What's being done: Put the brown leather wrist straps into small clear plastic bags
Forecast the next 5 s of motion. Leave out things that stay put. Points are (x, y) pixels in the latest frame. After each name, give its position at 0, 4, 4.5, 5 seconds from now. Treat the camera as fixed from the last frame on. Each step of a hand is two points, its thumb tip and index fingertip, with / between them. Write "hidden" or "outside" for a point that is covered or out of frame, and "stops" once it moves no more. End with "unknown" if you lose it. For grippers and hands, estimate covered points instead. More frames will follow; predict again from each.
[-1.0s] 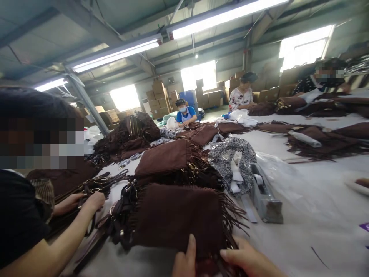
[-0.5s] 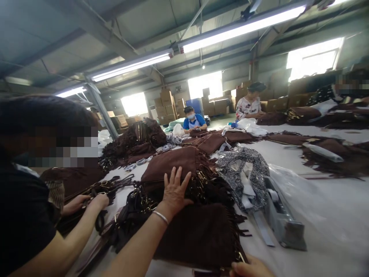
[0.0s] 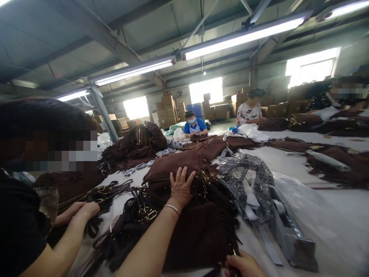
brown fringed pouch: (199, 237) (172, 237) stops
small clear plastic bag: hidden hidden (246, 184) (250, 209)
right hand: (224, 256)/(228, 261) (253, 204)/(258, 204) (251, 202)/(250, 206) (254, 213)/(259, 220)

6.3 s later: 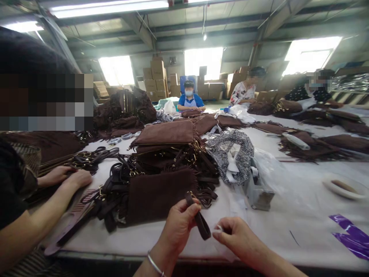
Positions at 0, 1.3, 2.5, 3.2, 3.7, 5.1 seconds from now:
brown leather wrist strap: (200, 221) (208, 212) (208, 218) (213, 227) (223, 244) (224, 258)
small clear plastic bag: (219, 229) (230, 252) (235, 255) (239, 264) (235, 265) (226, 260)
left hand: (197, 207)/(198, 203) (209, 211)/(201, 196) (212, 221)/(204, 204) (198, 205)/(205, 211) (209, 214)/(206, 220) (202, 208)/(203, 212)
right hand: (216, 234)/(223, 242) (218, 233)/(226, 242) (219, 233)/(214, 222) (224, 242)/(219, 216) (217, 232)/(216, 215) (212, 233)/(219, 249)

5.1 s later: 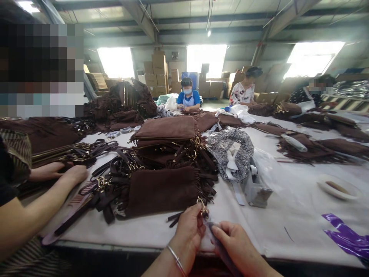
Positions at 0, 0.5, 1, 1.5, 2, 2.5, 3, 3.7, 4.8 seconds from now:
brown leather wrist strap: (222, 250) (222, 242) (223, 243) (223, 243) (225, 247) (227, 247) (221, 245) (220, 239) (217, 217)
small clear plastic bag: (223, 252) (222, 242) (222, 241) (222, 241) (224, 244) (226, 245) (220, 242) (218, 236) (214, 211)
left hand: (201, 203)/(201, 206) (202, 203)/(202, 205) (206, 214)/(213, 211) (204, 214)/(208, 218) (208, 223)/(213, 221) (206, 220)/(208, 227) (197, 215)/(203, 211) (198, 206)/(199, 209) unknown
right hand: (211, 226)/(216, 242) (214, 218)/(212, 229) (215, 218)/(213, 229) (214, 219)/(214, 230) (215, 229)/(216, 235) (217, 227)/(217, 233) (210, 224)/(207, 226) (207, 218)/(206, 219) (206, 198)/(210, 205)

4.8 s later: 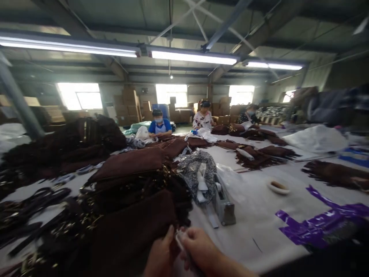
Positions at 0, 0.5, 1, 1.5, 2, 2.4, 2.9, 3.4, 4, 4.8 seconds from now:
brown fringed pouch: hidden (126, 240) (121, 241) (114, 246) stops
brown leather wrist strap: (189, 259) (180, 258) (188, 276) outside outside outside outside outside outside outside
small clear plastic bag: (186, 252) (179, 253) (186, 273) outside outside outside outside outside outside outside
right hand: (176, 238)/(182, 245) (177, 245)/(181, 254) (168, 239)/(171, 248) (167, 227)/(174, 231) (169, 222)/(175, 225) (169, 226)/(176, 230) (168, 237)/(171, 252) (168, 232)/(168, 247) (168, 242)/(168, 260) (177, 237)/(178, 244)

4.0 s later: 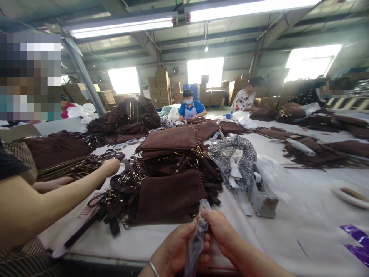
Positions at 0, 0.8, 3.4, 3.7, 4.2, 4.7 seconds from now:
small clear plastic bag: (196, 243) (199, 238) hidden (204, 229) (206, 226) (206, 238)
right hand: (202, 208)/(200, 221) (210, 208)/(209, 213) (252, 221)/(255, 230) (207, 234)/(213, 248) (207, 233)/(211, 244) (213, 245)/(214, 254)

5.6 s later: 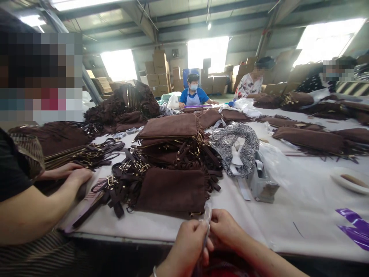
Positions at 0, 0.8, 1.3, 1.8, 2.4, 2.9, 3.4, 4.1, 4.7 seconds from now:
brown leather wrist strap: (203, 248) (200, 252) (199, 254) (202, 251) hidden hidden hidden (196, 245) (246, 234)
small clear plastic bag: (206, 229) (202, 230) (203, 235) (205, 234) (206, 226) (206, 218) (205, 223) (197, 236) (244, 230)
left hand: (206, 221)/(211, 237) (196, 239)/(200, 244) (200, 230)/(203, 240) (200, 227)/(202, 237) (199, 230)/(202, 238) (206, 241)/(211, 242) (202, 235)/(208, 237) (201, 215)/(206, 221) (203, 205)/(199, 210)
right hand: (208, 224)/(205, 227) (205, 221)/(205, 225) (203, 217)/(211, 228) (206, 219)/(212, 230) (206, 222)/(210, 232) (205, 222)/(209, 227) (202, 221)/(208, 233) (206, 214)/(206, 224) (214, 187)/(215, 193)

